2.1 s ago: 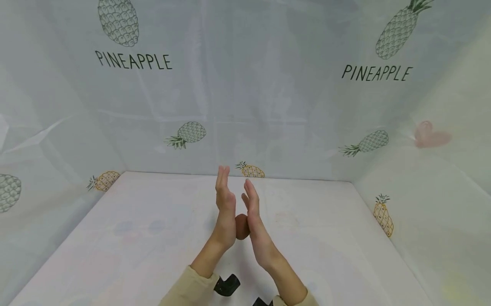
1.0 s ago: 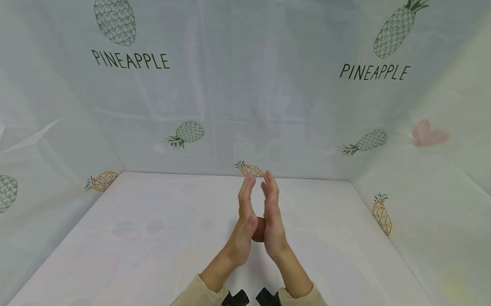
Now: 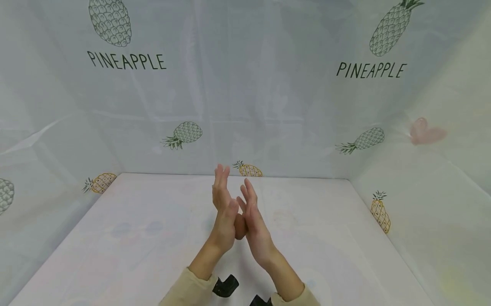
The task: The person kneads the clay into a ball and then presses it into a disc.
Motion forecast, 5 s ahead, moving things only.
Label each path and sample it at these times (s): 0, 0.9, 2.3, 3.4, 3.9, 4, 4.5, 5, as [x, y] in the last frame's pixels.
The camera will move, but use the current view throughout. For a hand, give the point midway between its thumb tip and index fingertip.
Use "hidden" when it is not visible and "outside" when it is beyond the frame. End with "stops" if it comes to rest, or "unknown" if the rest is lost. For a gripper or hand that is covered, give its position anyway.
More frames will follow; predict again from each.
brown clay ball: [240, 226] [262, 228] [245, 226] [247, 228] [240, 227] [242, 227] [253, 227] [262, 228]
left hand: [230, 183] [257, 198] [237, 183] [241, 189] [231, 182] [232, 183] [245, 189] [257, 197]
right hand: [251, 191] [275, 182] [254, 190] [255, 189] [250, 191] [251, 191] [265, 188] [280, 183]

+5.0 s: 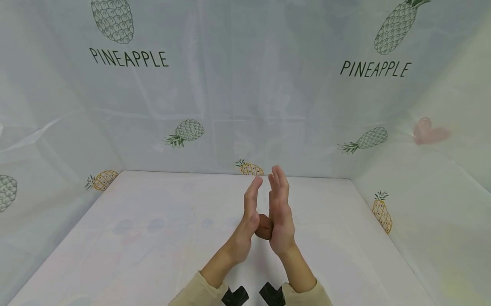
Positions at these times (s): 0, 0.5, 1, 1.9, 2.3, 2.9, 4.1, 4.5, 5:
brown clay ball: [264, 227] [261, 226] [246, 225] [252, 223] [259, 225] [253, 226] [251, 224] [258, 225] [253, 224]
left hand: [259, 196] [258, 201] [234, 186] [244, 186] [252, 191] [247, 190] [244, 186] [253, 192] [246, 190]
right hand: [283, 182] [274, 182] [254, 189] [261, 189] [269, 185] [262, 185] [255, 190] [266, 185] [260, 187]

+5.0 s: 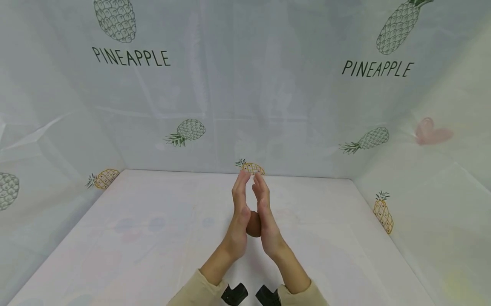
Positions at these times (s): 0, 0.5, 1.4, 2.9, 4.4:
brown clay ball: [254, 224] [240, 223] [257, 223] [247, 222] [246, 224]
left hand: [247, 189] [226, 178] [252, 188] [236, 181] [228, 181]
right hand: [261, 187] [250, 192] [267, 186] [266, 187] [270, 185]

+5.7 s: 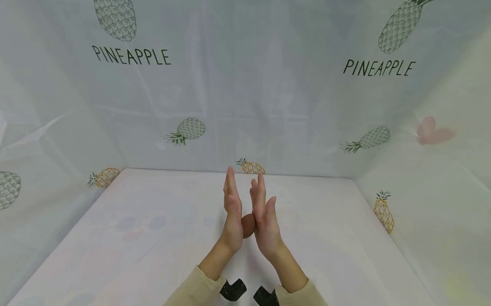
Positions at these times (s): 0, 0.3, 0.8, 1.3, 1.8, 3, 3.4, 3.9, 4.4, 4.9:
brown clay ball: [248, 225] [243, 223] [255, 226] [262, 228] [250, 226] [258, 229] [265, 230] [251, 229] [251, 226] [263, 230]
left hand: [229, 181] [220, 177] [242, 187] [245, 192] [225, 182] [250, 187] [255, 194] [236, 184] [236, 182] [255, 191]
right hand: [270, 186] [268, 187] [280, 182] unknown

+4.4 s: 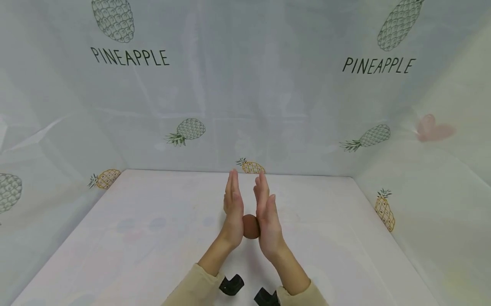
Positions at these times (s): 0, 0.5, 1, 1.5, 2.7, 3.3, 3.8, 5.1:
brown clay ball: [251, 226] [263, 229] [261, 230] [247, 229] [259, 232] [250, 231] [242, 229] [254, 230]
left hand: [236, 182] [255, 191] [249, 192] [225, 181] [245, 189] [230, 183] [218, 178] [237, 187]
right hand: [269, 183] [283, 178] [280, 180] [260, 186] [274, 181] [264, 186] [260, 187] [269, 183]

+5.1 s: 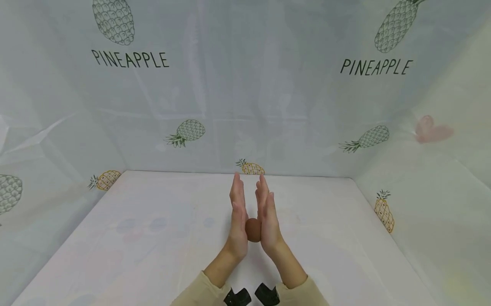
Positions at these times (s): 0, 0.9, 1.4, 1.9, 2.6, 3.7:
left hand: [236, 188] [231, 183] [244, 190] [231, 187] [224, 183] [226, 184]

